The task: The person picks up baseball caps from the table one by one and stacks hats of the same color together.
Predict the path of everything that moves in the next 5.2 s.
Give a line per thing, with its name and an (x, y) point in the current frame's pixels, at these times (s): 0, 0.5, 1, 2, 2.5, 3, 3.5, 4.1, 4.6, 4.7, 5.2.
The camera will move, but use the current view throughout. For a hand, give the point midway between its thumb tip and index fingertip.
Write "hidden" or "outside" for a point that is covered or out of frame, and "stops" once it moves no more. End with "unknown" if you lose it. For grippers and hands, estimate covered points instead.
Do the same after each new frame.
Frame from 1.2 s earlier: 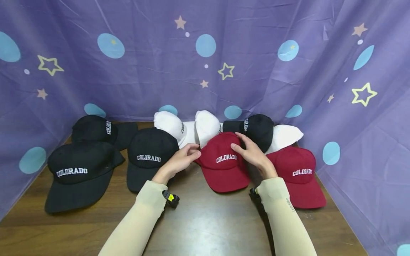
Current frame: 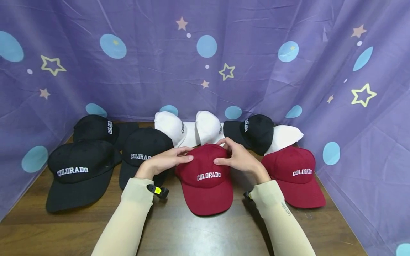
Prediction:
red Colorado baseball cap: (206, 178) (202, 184) (201, 188) (197, 180) (197, 180) (196, 183) stops
red Colorado baseball cap: (297, 176) (297, 176) (297, 176) (297, 176) (297, 176) (297, 176) (297, 176) (293, 176) (289, 188) (285, 189) (270, 183)
left hand: (189, 155) (188, 157) (188, 160) (185, 152) (184, 147) (184, 139) (196, 140) (233, 166) (230, 168) (228, 166) (217, 153)
right hand: (212, 154) (210, 156) (209, 161) (207, 154) (209, 152) (236, 139) (286, 138) (296, 148) (294, 161) (293, 162) (282, 161)

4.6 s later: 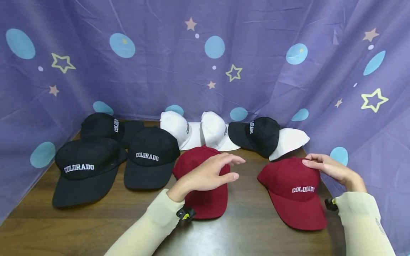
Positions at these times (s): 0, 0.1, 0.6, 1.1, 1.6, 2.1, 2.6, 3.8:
red Colorado baseball cap: (295, 192) (292, 193) (279, 187) (246, 180) (226, 180) (221, 181) (211, 182) (209, 185)
left hand: (236, 170) (234, 168) (223, 155) (217, 150) (210, 154) (208, 153) (198, 143) (191, 161)
right hand: (300, 164) (299, 165) (289, 165) (261, 156) (240, 152) (234, 152) (228, 155) (219, 160)

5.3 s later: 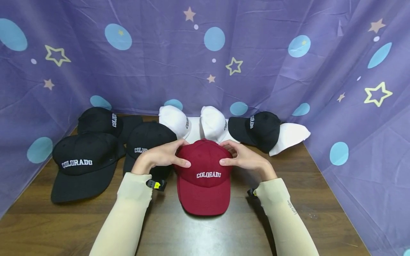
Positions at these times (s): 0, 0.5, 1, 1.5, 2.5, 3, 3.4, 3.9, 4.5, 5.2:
black Colorado baseball cap: (147, 147) (147, 147) (147, 147) (147, 147) (147, 147) (148, 153) (149, 157) (145, 160) (147, 144) (192, 165)
left hand: (186, 157) (185, 156) (184, 154) (177, 143) (137, 125) (136, 127) (132, 131) (128, 132) (118, 127) (166, 136)
right hand: (215, 155) (213, 157) (210, 155) (216, 149) (200, 154) (196, 157) (197, 156) (197, 156) (202, 150) (211, 141)

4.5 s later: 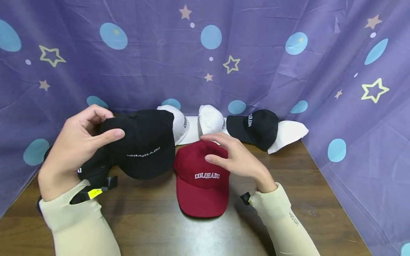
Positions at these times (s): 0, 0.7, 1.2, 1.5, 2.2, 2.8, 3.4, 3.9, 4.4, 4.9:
black Colorado baseball cap: (142, 144) (187, 165) (200, 171) (208, 179) (270, 177) (274, 178) (267, 180) stops
left hand: (114, 128) (163, 136) (180, 141) (187, 152) (251, 144) (261, 150) (251, 151) (249, 147) (247, 144) (246, 135)
right hand: (200, 150) (208, 140) (216, 151) (226, 149) (280, 142) (285, 152) (278, 158) (277, 156) (283, 143) (274, 119)

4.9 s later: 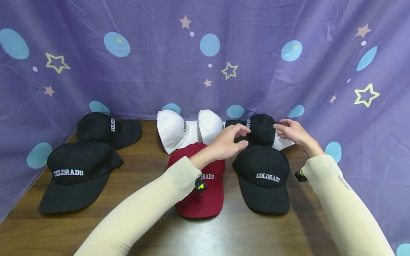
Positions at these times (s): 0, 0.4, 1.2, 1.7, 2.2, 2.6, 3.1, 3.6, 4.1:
black Colorado baseball cap: (257, 129) (257, 129) (252, 130) (254, 124) (257, 122) (262, 151) (262, 182) (260, 197) (257, 189)
left hand: (244, 137) (235, 136) (220, 133) (215, 129) (210, 122) (219, 124) (235, 149) (232, 176) (234, 159)
right hand: (271, 122) (269, 124) (259, 125) (257, 112) (264, 105) (269, 127) (265, 156) (267, 166) (276, 158)

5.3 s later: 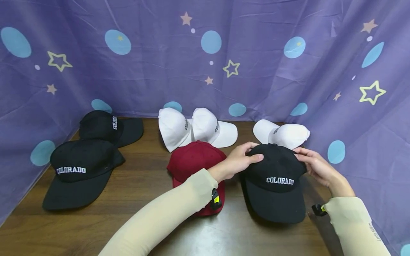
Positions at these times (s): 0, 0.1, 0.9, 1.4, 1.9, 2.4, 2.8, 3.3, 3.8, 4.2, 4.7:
black Colorado baseball cap: (275, 183) (274, 182) (268, 181) (267, 180) (266, 180) (270, 179) stops
black Colorado baseball cap: (78, 174) (78, 174) (78, 174) (78, 174) (78, 174) (78, 174) (78, 174) (78, 174) (78, 174) (78, 174) (83, 180)
left hand: (258, 153) (257, 153) (250, 152) (249, 152) (249, 152) (245, 146) (213, 131) (148, 117) (96, 120) (79, 133) unknown
right hand: (288, 156) (286, 156) (282, 155) (278, 155) (279, 156) (286, 145) (273, 140) (237, 152) (214, 167) (203, 176) (203, 178)

